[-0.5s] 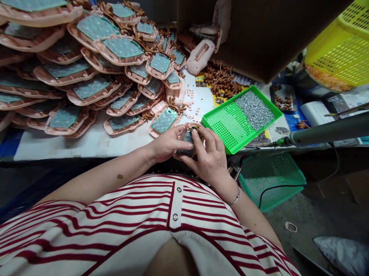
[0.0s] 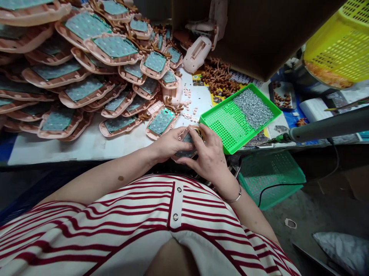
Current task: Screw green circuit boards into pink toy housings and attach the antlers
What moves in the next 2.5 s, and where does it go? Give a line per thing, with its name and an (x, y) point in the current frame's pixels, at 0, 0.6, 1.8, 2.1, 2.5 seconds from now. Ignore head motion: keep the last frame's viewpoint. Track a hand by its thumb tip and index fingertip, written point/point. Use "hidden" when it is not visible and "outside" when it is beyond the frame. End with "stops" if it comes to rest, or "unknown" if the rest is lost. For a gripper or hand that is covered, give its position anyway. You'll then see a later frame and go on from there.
pink toy housing with fitted circuit board: (187, 144) (188, 140) (184, 136) (185, 136) (190, 144)
left hand: (198, 147)/(200, 134) (198, 141)/(199, 133) (195, 136)/(195, 126) (195, 136)/(194, 125) (200, 145)/(200, 136)
right hand: (177, 159)/(189, 127) (210, 148)/(213, 134) (193, 149)/(187, 140) (193, 151)/(189, 139) unknown

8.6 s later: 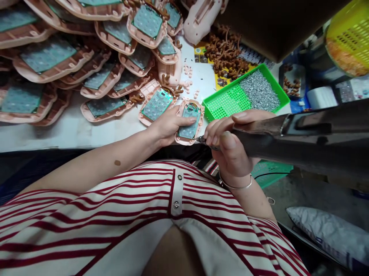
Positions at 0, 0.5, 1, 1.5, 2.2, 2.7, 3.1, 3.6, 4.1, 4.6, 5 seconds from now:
pink toy housing with fitted circuit board: (189, 122) (190, 122) (190, 122) (191, 123) (191, 124) (180, 128) (174, 124) (175, 128) (174, 129) (173, 123) (178, 128)
gray electric screwdriver: hidden (297, 133) (299, 129) (298, 121) (327, 132) (346, 139) hidden hidden hidden hidden hidden
brown toy antler: hidden hidden hidden hidden hidden hidden hidden (225, 64) (239, 36) (202, 72) (189, 102)
left hand: (202, 120)/(200, 109) (200, 121)/(198, 109) (200, 123)/(199, 112) (201, 126)/(203, 108) (200, 119)/(199, 111) (188, 131)/(194, 117) (182, 130)/(189, 115) (185, 131)/(193, 121) (184, 131)/(194, 119) (180, 127)/(191, 112) (183, 138)/(195, 115)
right hand: (218, 139)/(235, 119) (210, 129)/(212, 116) (226, 128)/(233, 106) (219, 125)/(220, 105) unknown

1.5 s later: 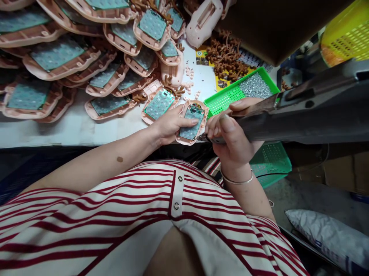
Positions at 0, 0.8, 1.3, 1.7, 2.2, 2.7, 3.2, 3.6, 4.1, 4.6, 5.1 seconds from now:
pink toy housing with fitted circuit board: (192, 122) (192, 124) (182, 127) (176, 123) (177, 126) (176, 127) (175, 122) (180, 126) (176, 133) (177, 135) (173, 137)
gray electric screwdriver: (294, 117) (318, 126) (333, 131) outside stops
brown toy antler: hidden hidden hidden hidden (226, 67) (239, 41) (205, 73) (191, 101) (215, 99) (196, 108) (189, 112)
left hand: (203, 125)/(204, 108) (201, 119)/(200, 111) (190, 129)/(196, 117) (184, 128)/(191, 114) (187, 129)/(195, 120) (186, 129)/(196, 118) (183, 125)/(193, 111) (186, 136)/(197, 114) (189, 133)/(194, 121) (188, 135)/(193, 125) (183, 137)/(189, 129)

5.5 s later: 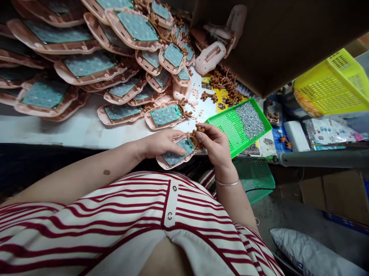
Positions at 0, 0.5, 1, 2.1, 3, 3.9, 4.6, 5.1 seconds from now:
pink toy housing with fitted circuit board: (178, 151) (178, 150) (177, 151) (174, 123) (165, 118) (167, 114) stops
brown toy antler: (198, 131) (197, 131) (196, 132) (193, 120) (184, 117) (187, 113) stops
pink toy housing: (210, 58) (210, 58) (210, 58) (210, 58) (210, 58) (215, 57) (271, 1) (163, 116)
left hand: (187, 155)/(192, 146) (188, 154)/(191, 147) (189, 155)/(191, 146) (182, 127)/(184, 114) (171, 120)/(171, 105) (184, 126)/(188, 118) (187, 134)/(191, 125) (151, 75)/(189, 103)
right hand: (194, 132)/(195, 125) (193, 132)/(195, 126) (193, 131)/(193, 126) (197, 138)/(195, 134) (194, 145)/(190, 144) (218, 55)/(222, 51) (277, 6)/(284, 1) (175, 129)/(162, 122)

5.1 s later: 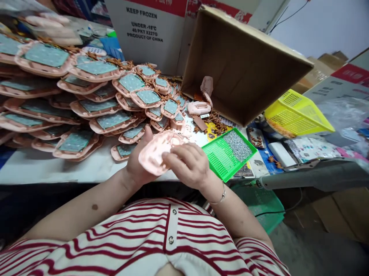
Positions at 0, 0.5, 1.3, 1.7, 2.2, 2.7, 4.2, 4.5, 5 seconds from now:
pink toy housing: (162, 151) (163, 178) (161, 178) (163, 171) (163, 171) (163, 171) (175, 179) stops
green circuit board with wired speaker: hidden hidden (194, 179) (170, 197) (164, 195) (167, 194) (197, 171) (196, 174) (198, 174)
left hand: (154, 125)/(181, 139) (163, 165)/(190, 156) (169, 161)/(181, 161) (168, 151)/(178, 159) (169, 149)/(180, 153) (169, 151)/(178, 158) (181, 172)/(200, 158) (173, 161)/(195, 159) (176, 165)/(198, 164)

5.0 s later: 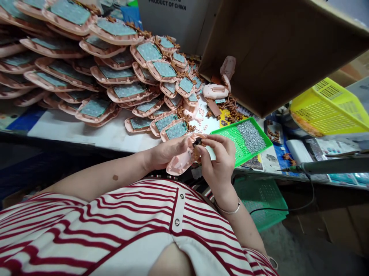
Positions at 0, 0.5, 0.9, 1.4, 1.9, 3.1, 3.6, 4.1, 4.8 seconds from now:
pink toy housing: (184, 156) (184, 156) (175, 138) (178, 162) (180, 161) (182, 164) (182, 160) (183, 159) (185, 158)
green circuit board with wired speaker: (208, 154) (199, 157) (188, 163) (209, 146) (213, 142) (202, 143) (186, 158) stops
left hand: (189, 137)/(210, 144) (197, 139)/(201, 142) (190, 129)/(191, 125) (192, 145)/(193, 148) (197, 153)/(196, 153) (193, 156)/(192, 156) (191, 152)/(194, 149) (193, 151)/(196, 146) (195, 151)/(197, 145)
right hand: (199, 145)/(199, 142) (198, 147)/(194, 137) (189, 166)/(193, 137) (205, 147)/(200, 148) (209, 138)/(209, 146) (203, 147)/(197, 141) (192, 165)/(181, 154) (187, 169)/(181, 157) (190, 166)/(184, 154)

